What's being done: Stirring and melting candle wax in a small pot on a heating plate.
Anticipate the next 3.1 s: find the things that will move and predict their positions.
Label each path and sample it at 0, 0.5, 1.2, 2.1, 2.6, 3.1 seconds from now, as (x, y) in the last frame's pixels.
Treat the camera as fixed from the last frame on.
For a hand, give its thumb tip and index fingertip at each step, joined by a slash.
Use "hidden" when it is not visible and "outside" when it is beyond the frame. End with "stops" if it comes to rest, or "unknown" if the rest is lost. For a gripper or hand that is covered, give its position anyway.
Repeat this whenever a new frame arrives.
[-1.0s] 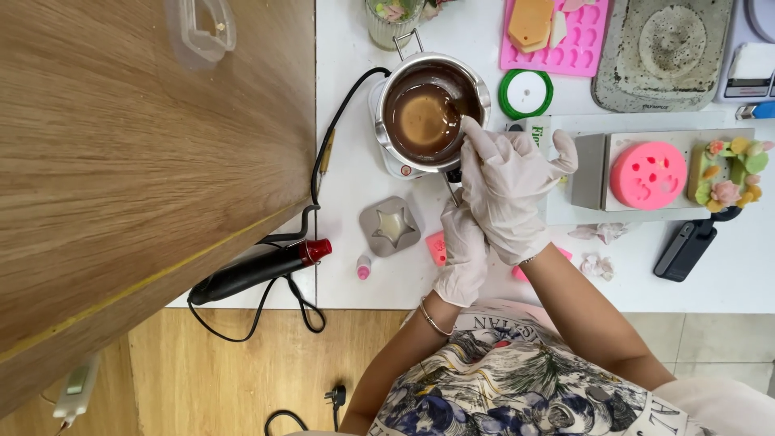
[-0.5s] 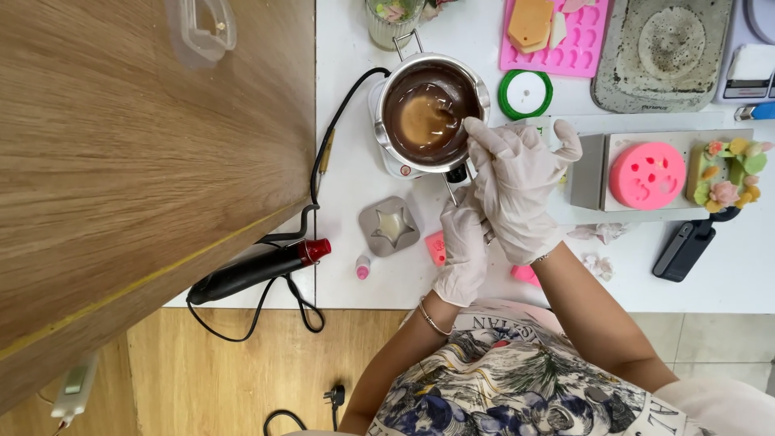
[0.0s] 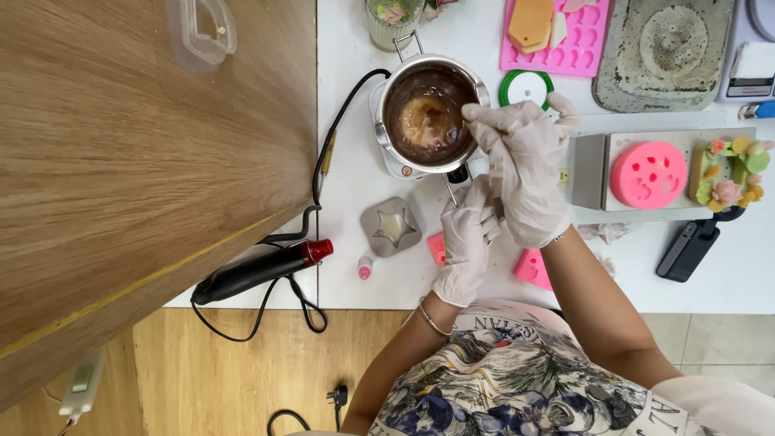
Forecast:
thin stirring stick: (451, 116) (440, 120) (434, 131) (452, 119) (428, 119) (458, 102)
right hand: (476, 130)/(468, 113) (466, 120)/(457, 115) (456, 132)/(456, 134) (484, 109)/(479, 108) (465, 129)/(459, 109) (491, 97)/(527, 78)

